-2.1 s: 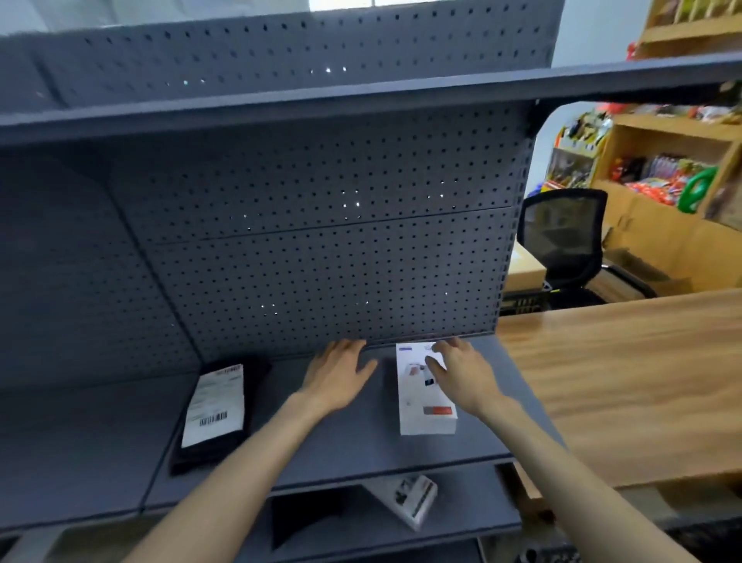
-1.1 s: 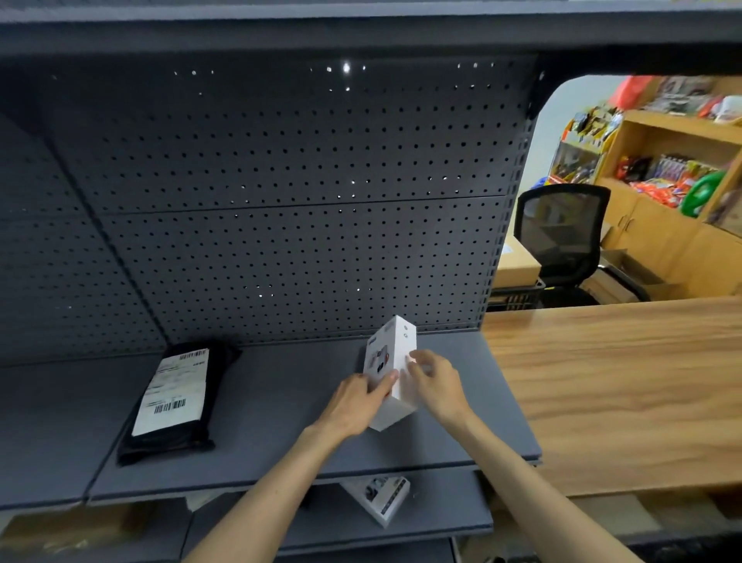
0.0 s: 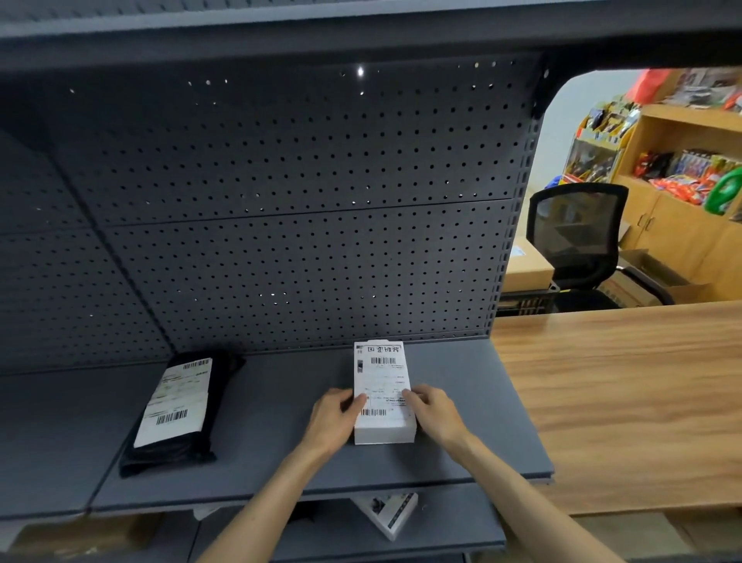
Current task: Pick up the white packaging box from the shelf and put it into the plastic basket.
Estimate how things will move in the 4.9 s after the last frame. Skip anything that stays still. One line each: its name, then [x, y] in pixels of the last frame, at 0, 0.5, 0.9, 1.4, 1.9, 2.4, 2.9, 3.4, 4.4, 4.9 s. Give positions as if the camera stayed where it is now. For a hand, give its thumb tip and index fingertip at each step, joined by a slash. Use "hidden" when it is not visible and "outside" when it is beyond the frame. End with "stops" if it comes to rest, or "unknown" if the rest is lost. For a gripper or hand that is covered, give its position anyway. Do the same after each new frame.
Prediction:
white packaging box with hang tab: [383, 391] [391, 381] [388, 400] [401, 363] [378, 363] [391, 383] [384, 310] [374, 278] outside outside
left hand: [363, 396]/[366, 389] [368, 392]/[376, 375] [356, 380]/[372, 369] [356, 372]/[335, 363] [357, 360]/[358, 356] [370, 355]/[375, 352] [361, 308]/[366, 291] [348, 277]/[355, 258] [690, 455]/[729, 460] outside
right hand: [406, 391]/[402, 400] [411, 396]/[407, 393] [439, 370]/[452, 366] [439, 365]/[434, 377] [415, 386]/[415, 391] [413, 369]/[409, 362] [414, 300]/[405, 288] [406, 268]/[397, 254] outside outside

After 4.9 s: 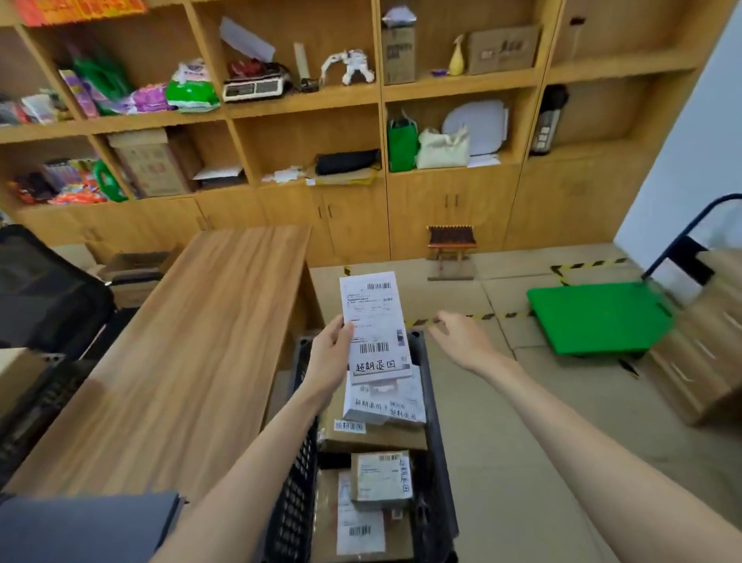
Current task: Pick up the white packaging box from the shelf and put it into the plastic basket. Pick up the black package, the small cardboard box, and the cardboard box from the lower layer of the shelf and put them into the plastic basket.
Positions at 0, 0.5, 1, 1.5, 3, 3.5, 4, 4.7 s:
white packaging box with hang tab: [376, 326] [384, 353] [339, 437] [313, 485] outside hidden hidden hidden
left hand: [352, 325]/[365, 318] [369, 363]/[370, 359] [325, 449]/[332, 434] [296, 496]/[308, 486] outside unknown
right hand: [430, 324]/[435, 333] [408, 368]/[402, 377] [361, 459]/[357, 449] [339, 502]/[333, 503] outside unknown

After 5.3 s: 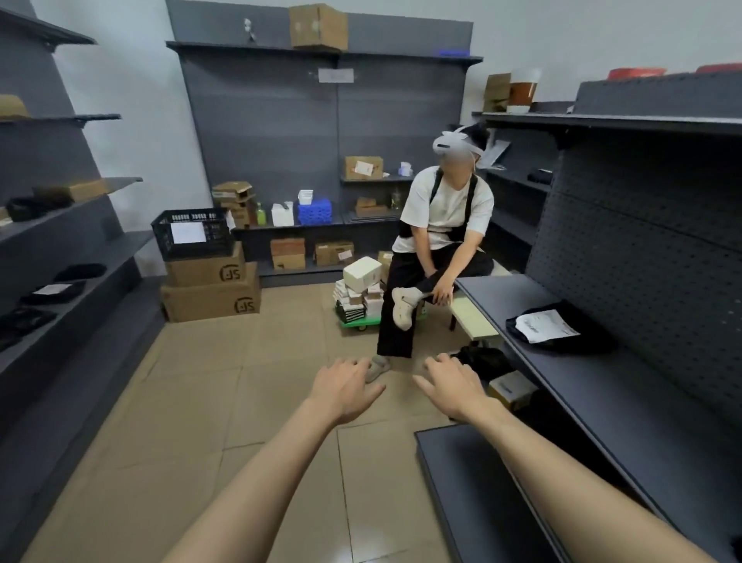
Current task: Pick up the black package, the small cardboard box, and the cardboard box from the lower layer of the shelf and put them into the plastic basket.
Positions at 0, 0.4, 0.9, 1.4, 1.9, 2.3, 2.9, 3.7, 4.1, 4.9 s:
flat black package with white label: [481, 361] [481, 361] [481, 361] [481, 361] [479, 356] [478, 360] [470, 349] [471, 361] stops
left hand: [383, 381]/[367, 366] [417, 357]/[408, 348] [457, 337]/[455, 333] [466, 354]/[472, 347] [471, 356]/[476, 354] [475, 355]/[471, 367] [466, 340]/[476, 341] [458, 352]/[469, 352] [463, 347]/[471, 347] [463, 353]/[471, 352]
right hand: [414, 375]/[427, 371] [453, 362]/[465, 366] [472, 354]/[481, 362] [469, 364]/[474, 376] [474, 362]/[480, 371] [475, 366]/[486, 370] [474, 364]/[479, 369] [467, 377]/[472, 375] [475, 370]/[481, 369] [474, 370]/[483, 373]

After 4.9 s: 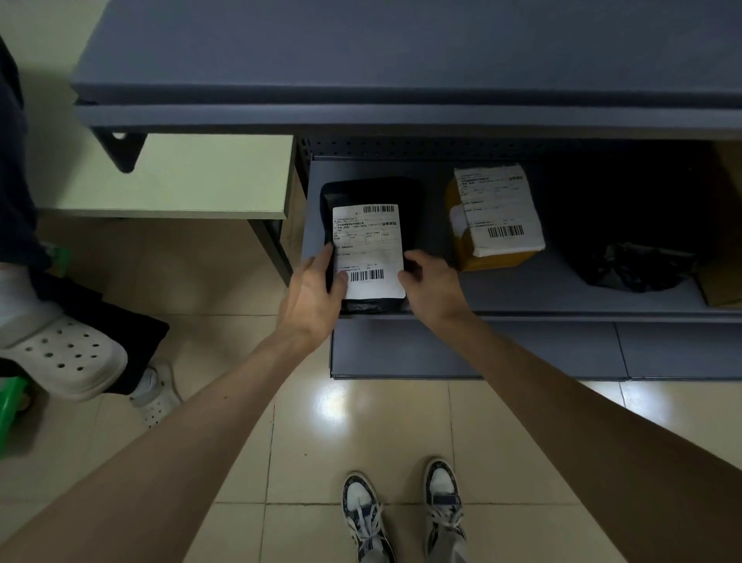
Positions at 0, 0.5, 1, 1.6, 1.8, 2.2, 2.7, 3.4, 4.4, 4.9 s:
small cardboard box with white label: [495, 216] [495, 216] [506, 215] [499, 213] [505, 224] [514, 251] [511, 247] [497, 215] [515, 219] [515, 219]
left hand: [342, 271]/[337, 247] [417, 247]/[401, 212] [498, 241]/[476, 223] [480, 235]/[477, 233] [490, 263]/[481, 243] [494, 292]/[480, 264] [490, 289]/[477, 263] [481, 232]/[470, 236] [670, 262]/[640, 212] [659, 250]/[615, 228]
right hand: [403, 269]/[405, 252] [481, 227]/[489, 217] [533, 243]/[544, 240] [522, 237]/[521, 254] [526, 266]/[521, 252] [539, 294]/[534, 270] [534, 289]/[530, 269] [520, 235]/[518, 255] [692, 248]/[692, 246] [678, 241]/[669, 240]

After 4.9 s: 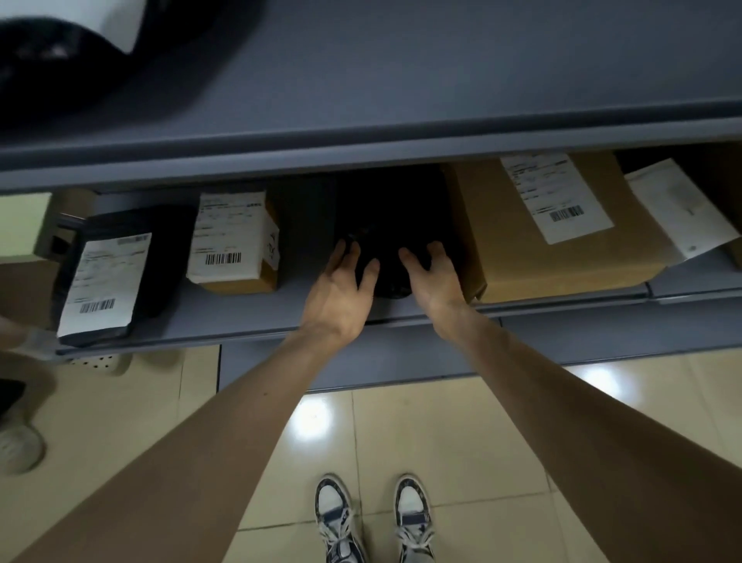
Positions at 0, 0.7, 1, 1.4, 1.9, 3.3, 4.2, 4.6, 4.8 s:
crinkled black package with white label: [392, 238] [388, 240] [360, 249] [351, 254] [366, 280] [364, 285] [346, 235] stops
left hand: [373, 259]/[355, 239] [378, 239]/[375, 245] [355, 254]/[346, 235] [315, 252]/[309, 226] [343, 285]/[341, 274] [339, 297]/[338, 295] [320, 263]/[304, 233] [405, 257]/[388, 239] [493, 249]/[459, 218]
right hand: [403, 248]/[415, 245] [375, 285]/[400, 244] [363, 285]/[369, 246] [390, 274]/[400, 268] [370, 302]/[389, 293] [383, 310]/[396, 291] [385, 261]/[397, 244] [489, 229]/[509, 222] [584, 232]/[602, 213]

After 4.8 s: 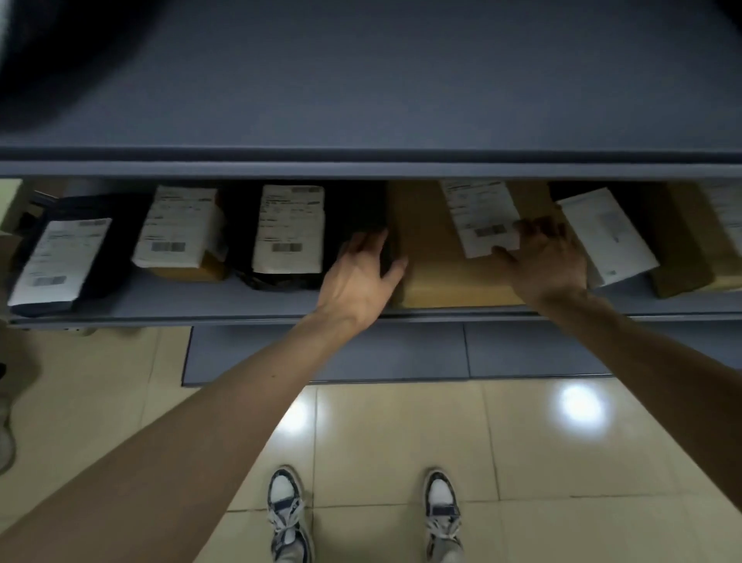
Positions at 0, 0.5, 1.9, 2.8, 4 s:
large flat cardboard box: [472, 241] [478, 242] [482, 266] [455, 250] [441, 239]
left hand: [405, 254]/[383, 224] [418, 264]/[409, 254] [416, 331]/[402, 302] [390, 284]/[390, 277] [498, 267]/[483, 240]
right hand: [498, 246]/[520, 229] [535, 257]/[537, 255] [548, 334]/[550, 307] [520, 277]/[518, 277] [560, 257]/[571, 237]

